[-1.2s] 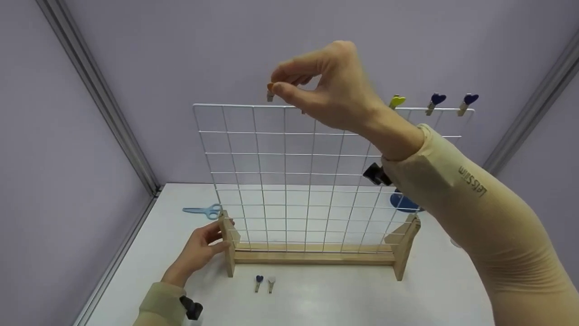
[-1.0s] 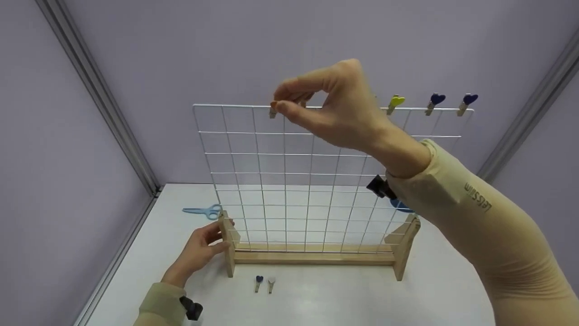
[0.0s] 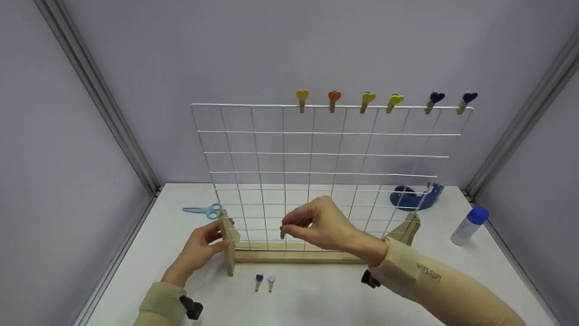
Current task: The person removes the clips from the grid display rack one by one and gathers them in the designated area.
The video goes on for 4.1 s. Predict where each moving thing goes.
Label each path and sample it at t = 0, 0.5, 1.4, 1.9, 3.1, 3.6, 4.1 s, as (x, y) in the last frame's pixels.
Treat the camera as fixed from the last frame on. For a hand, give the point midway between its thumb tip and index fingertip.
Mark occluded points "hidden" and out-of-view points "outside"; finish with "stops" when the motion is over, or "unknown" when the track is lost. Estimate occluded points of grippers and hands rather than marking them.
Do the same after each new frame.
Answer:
orange heart clip: hidden (284, 264) (282, 289) (283, 294) (285, 285) stops

